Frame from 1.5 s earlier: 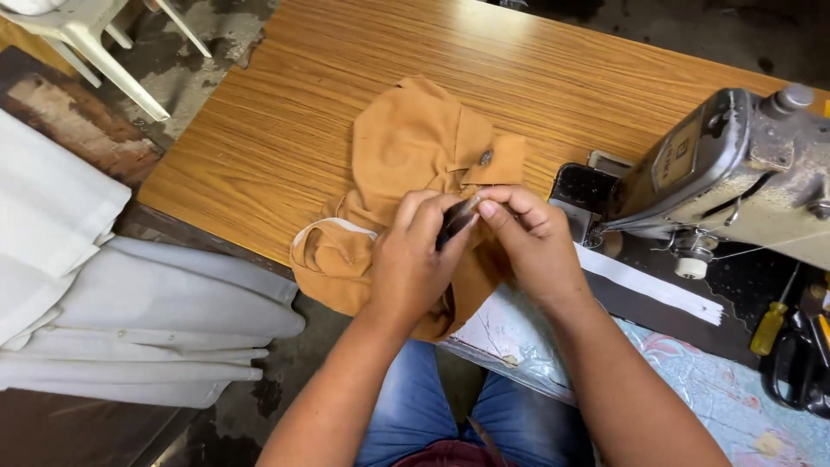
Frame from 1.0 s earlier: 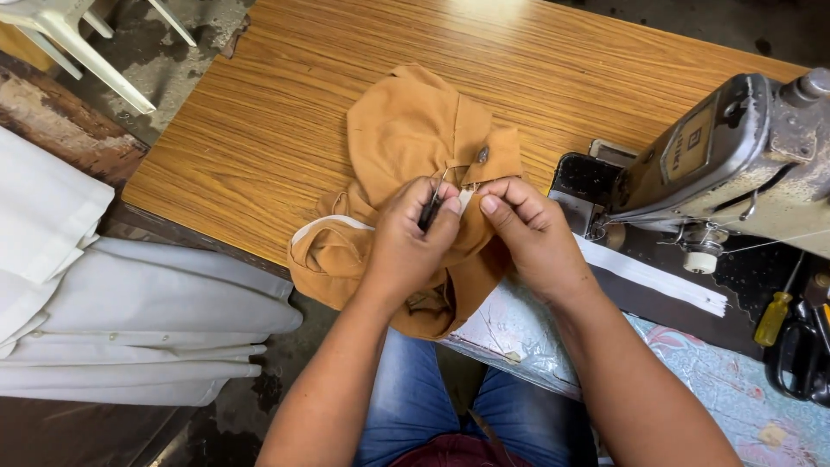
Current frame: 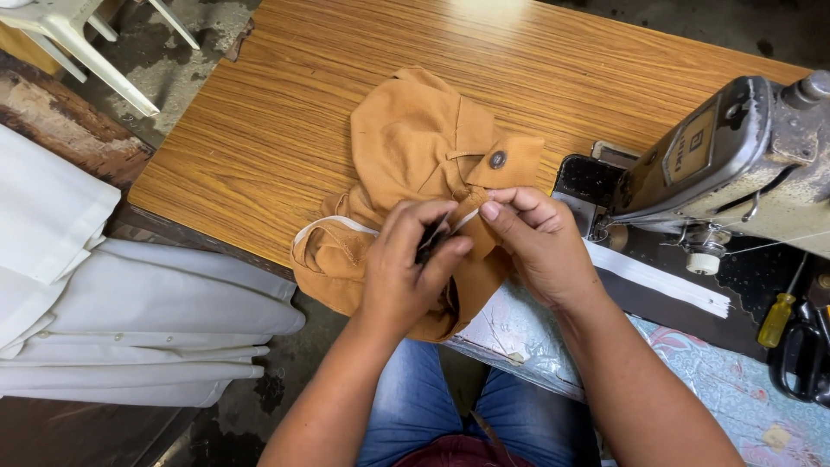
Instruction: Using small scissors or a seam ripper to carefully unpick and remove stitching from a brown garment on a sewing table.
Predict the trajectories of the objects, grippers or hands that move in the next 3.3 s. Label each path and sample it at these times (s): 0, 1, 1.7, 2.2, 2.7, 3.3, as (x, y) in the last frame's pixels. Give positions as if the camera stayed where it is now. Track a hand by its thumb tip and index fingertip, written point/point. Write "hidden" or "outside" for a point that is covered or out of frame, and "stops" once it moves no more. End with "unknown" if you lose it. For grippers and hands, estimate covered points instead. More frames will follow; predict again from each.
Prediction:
small black thread snips: (432, 236) (476, 203) (473, 213) (465, 213) stops
left hand: (465, 234)/(454, 204) (470, 207)/(470, 198) (476, 227)/(470, 211) (476, 222)/(462, 217) (477, 218)/(461, 217) (467, 221)/(454, 228)

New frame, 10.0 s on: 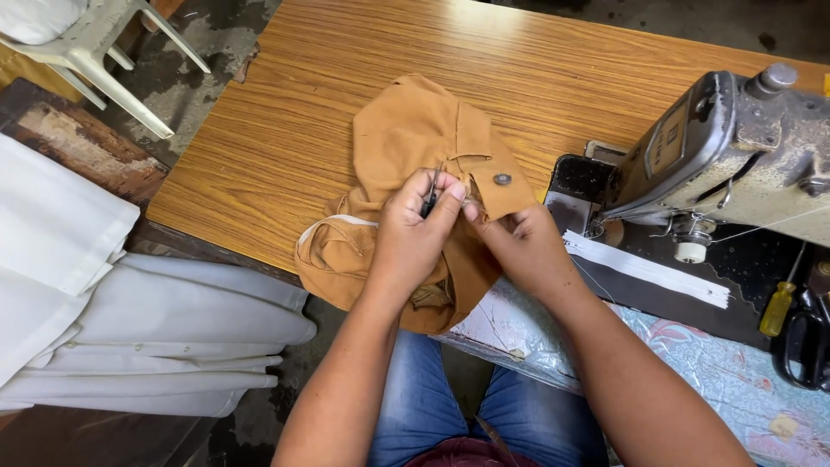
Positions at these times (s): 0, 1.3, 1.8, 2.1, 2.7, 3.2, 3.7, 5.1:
brown garment with a button: (412, 166) (418, 181) (414, 166) (417, 164) (418, 181) (418, 185) (420, 187) (412, 191)
small black thread snips: (429, 198) (457, 214) (446, 197) (439, 193) (448, 227) stops
left hand: (458, 185)/(460, 189) (469, 214)/(462, 212) (455, 192)/(451, 190) (462, 186)/(465, 185) (466, 228)/(456, 214) (468, 231)/(457, 225) (467, 234)/(452, 231) (465, 233)/(452, 230)
right hand: (471, 208)/(475, 214) (492, 192)/(480, 206) (471, 195)/(476, 223) (463, 193)/(485, 229) (478, 202)/(474, 200) (470, 200)/(469, 184) (475, 212)/(482, 230) (475, 212)/(458, 204)

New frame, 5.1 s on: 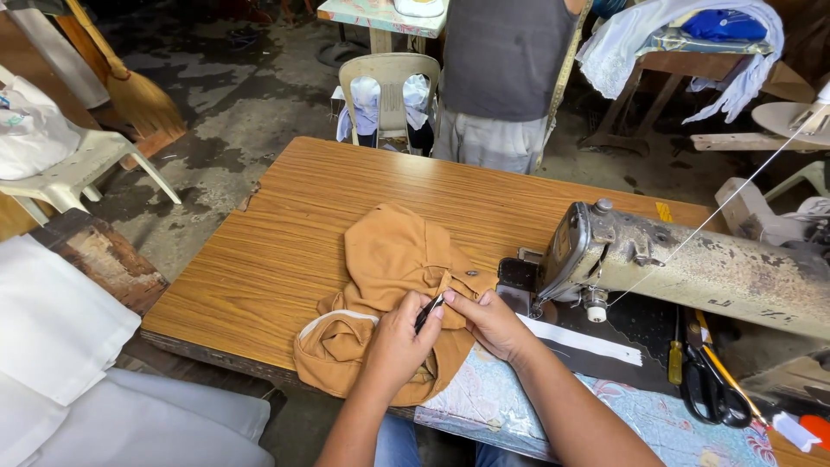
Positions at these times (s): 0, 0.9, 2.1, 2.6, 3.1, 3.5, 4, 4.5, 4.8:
brown garment with a button: (396, 283) (395, 284) (394, 277) (412, 288) (406, 272) (405, 277) (409, 279) (403, 285) (403, 285)
small black thread snips: (425, 313) (425, 313) (398, 295) (385, 294) (394, 299) (402, 306) (395, 307) (408, 327) (410, 326)
left hand: (439, 312)/(428, 312) (438, 313)/(426, 314) (396, 298)/(408, 294) (400, 285)/(400, 280) (416, 288)/(414, 289) (429, 293)/(429, 298) (409, 307)/(399, 290) (424, 328)/(407, 317) (423, 325)/(410, 321)
right hand: (445, 296)/(430, 292) (444, 296)/(432, 296) (436, 293)/(437, 273) (434, 313)/(437, 301) (426, 323)/(425, 318) (422, 324)/(423, 311) (430, 315)/(427, 299) (426, 324)/(423, 304) (424, 328)/(421, 309)

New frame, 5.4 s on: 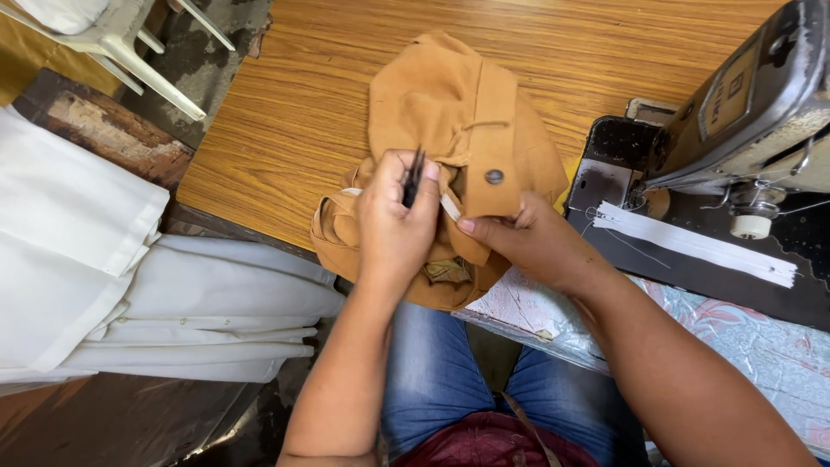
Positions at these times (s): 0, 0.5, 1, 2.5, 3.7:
small black thread snips: (412, 179) (429, 195) (447, 228) (431, 197) (445, 234)
left hand: (429, 173)/(429, 173) (449, 182)/(448, 180) (466, 231)/(448, 211) (458, 182)/(457, 190) (459, 243)/(439, 234)
right hand: (452, 228)/(445, 206) (471, 216)/(468, 195) (473, 208)/(472, 194) (464, 227)/(459, 198) (471, 230)/(471, 210)

